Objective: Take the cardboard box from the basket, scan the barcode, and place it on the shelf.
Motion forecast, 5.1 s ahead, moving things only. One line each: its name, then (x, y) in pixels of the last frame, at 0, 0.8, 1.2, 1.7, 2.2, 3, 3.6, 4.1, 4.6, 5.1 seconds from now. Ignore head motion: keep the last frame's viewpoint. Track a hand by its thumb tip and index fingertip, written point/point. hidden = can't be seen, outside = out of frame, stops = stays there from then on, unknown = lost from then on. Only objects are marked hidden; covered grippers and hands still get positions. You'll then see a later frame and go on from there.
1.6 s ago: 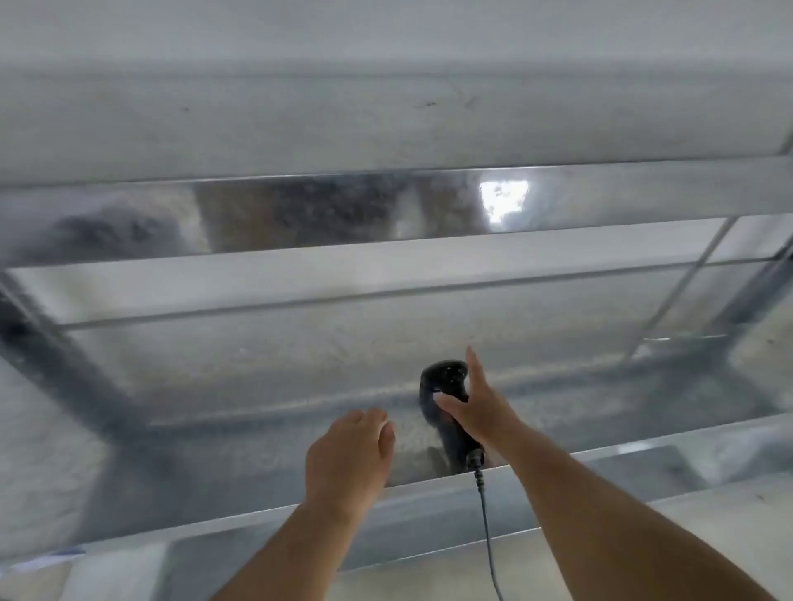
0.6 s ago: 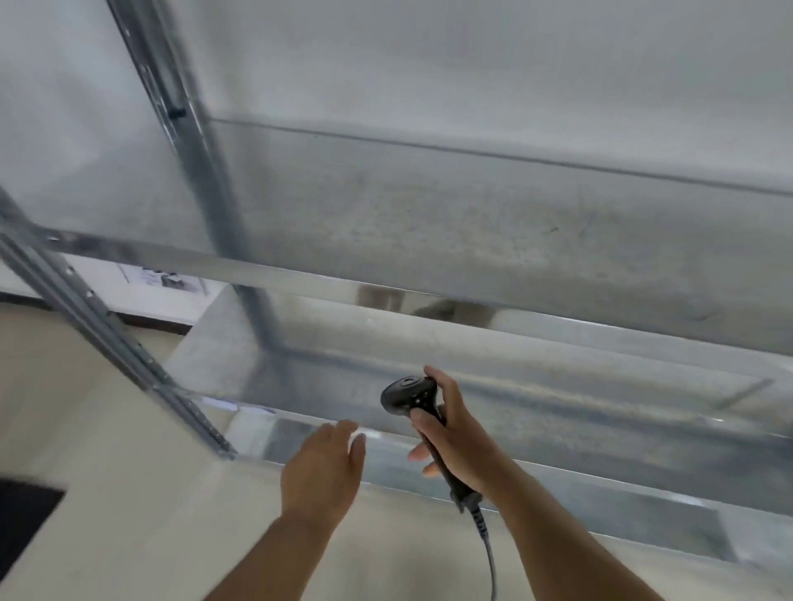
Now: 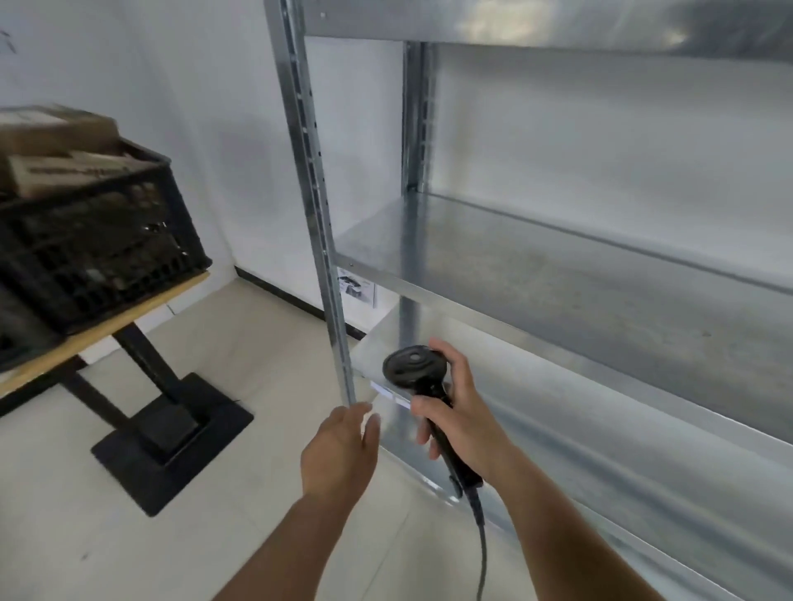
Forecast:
black corded barcode scanner: (434, 403) (21, 373) outside outside outside outside outside outside outside outside
left hand: (371, 409)/(369, 398) (7, 378)/(30, 355) outside outside outside outside outside outside outside outside
right hand: (412, 401)/(425, 342) outside/(8, 287) outside outside outside outside outside outside outside outside

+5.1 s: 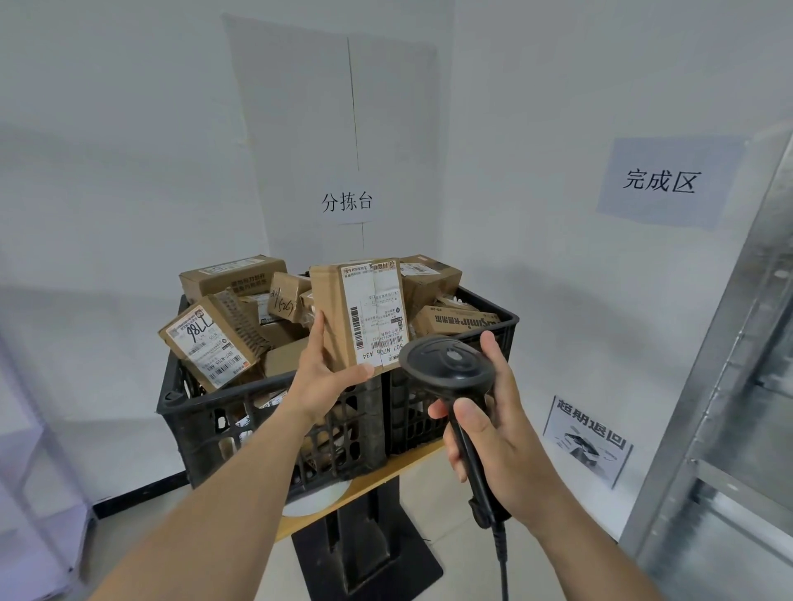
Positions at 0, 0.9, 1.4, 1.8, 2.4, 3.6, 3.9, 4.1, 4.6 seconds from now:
black corded barcode scanner: (460, 404) (472, 419) (483, 412) (566, 381) outside outside outside outside outside
taped cardboard box with white label: (359, 315) (384, 354) (391, 353) (477, 326) (768, 338) outside outside outside outside
left hand: (371, 371)/(324, 310) (361, 373)/(367, 324) (373, 370)/(375, 324) (459, 344)/(462, 334) (735, 331)/(757, 354) outside outside outside outside
right hand: (451, 401)/(488, 328) (473, 435)/(491, 340) (461, 437)/(511, 338) (510, 399)/(620, 326) outside outside outside outside outside

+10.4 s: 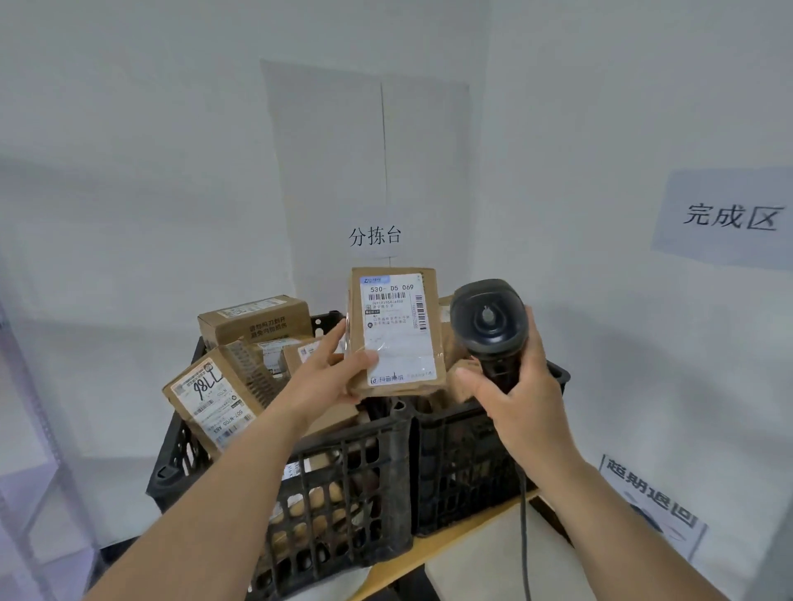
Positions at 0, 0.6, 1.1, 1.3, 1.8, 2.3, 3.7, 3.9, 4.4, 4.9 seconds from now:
black corded barcode scanner: (496, 352) outside outside hidden hidden hidden hidden hidden hidden outside
cardboard box with blue-and-white label: (395, 330) (675, 325) outside outside hidden hidden hidden hidden hidden hidden
left hand: (374, 353)/(354, 314) (611, 329)/(600, 304) outside outside unknown
right hand: (454, 369)/(504, 297) (715, 375)/(762, 359) outside unknown

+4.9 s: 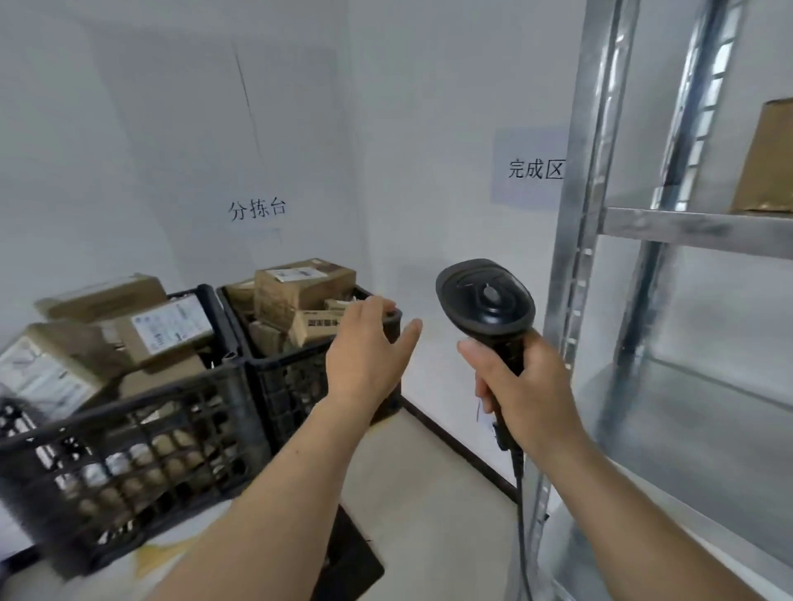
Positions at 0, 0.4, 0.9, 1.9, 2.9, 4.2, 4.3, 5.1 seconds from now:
black corded barcode scanner: (496, 335) (297, 318) (213, 324) (190, 306) (178, 333) (228, 343) (234, 332) (342, 281)
small cardboard box with handwriting on its end: (164, 328) (164, 328) (164, 328) (164, 332) (131, 307) (169, 290) (176, 290) (272, 258)
left hand: (416, 314)/(392, 299) (226, 317)/(203, 304) (154, 317)/(126, 296) (159, 345)/(142, 329) (134, 334)/(97, 297) (175, 319)/(140, 281) (179, 317)/(147, 282) (279, 274)/(283, 258)
right hand: (456, 342)/(475, 350) (270, 328)/(282, 335) (182, 333)/(208, 329) (167, 310)/(178, 308) (142, 347)/(168, 349) (199, 363)/(210, 361) (200, 354)/(212, 340) (314, 303)/(327, 277)

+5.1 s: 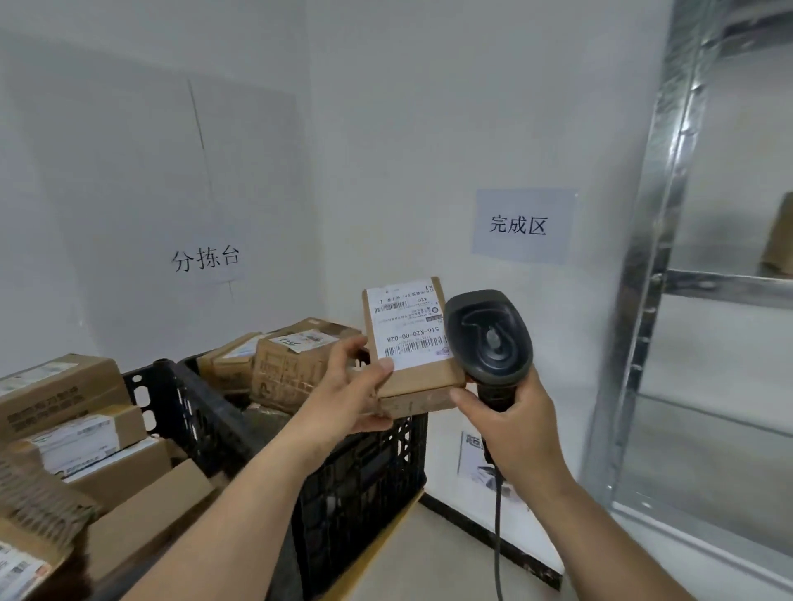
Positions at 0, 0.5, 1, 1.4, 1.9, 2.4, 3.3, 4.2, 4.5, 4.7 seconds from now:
black corded barcode scanner: (493, 367) outside hidden outside outside outside outside (466, 512) (260, 508) (201, 503)
small cardboard box with handwriting on its end: (413, 344) outside outside outside outside outside outside hidden hidden hidden
left hand: (394, 359)/(376, 335) (756, 412)/(720, 297) outside outside outside outside outside (381, 487)/(326, 458) (173, 503)/(128, 487) (97, 520)/(34, 505)
right hand: (448, 394)/(475, 362) outside unknown

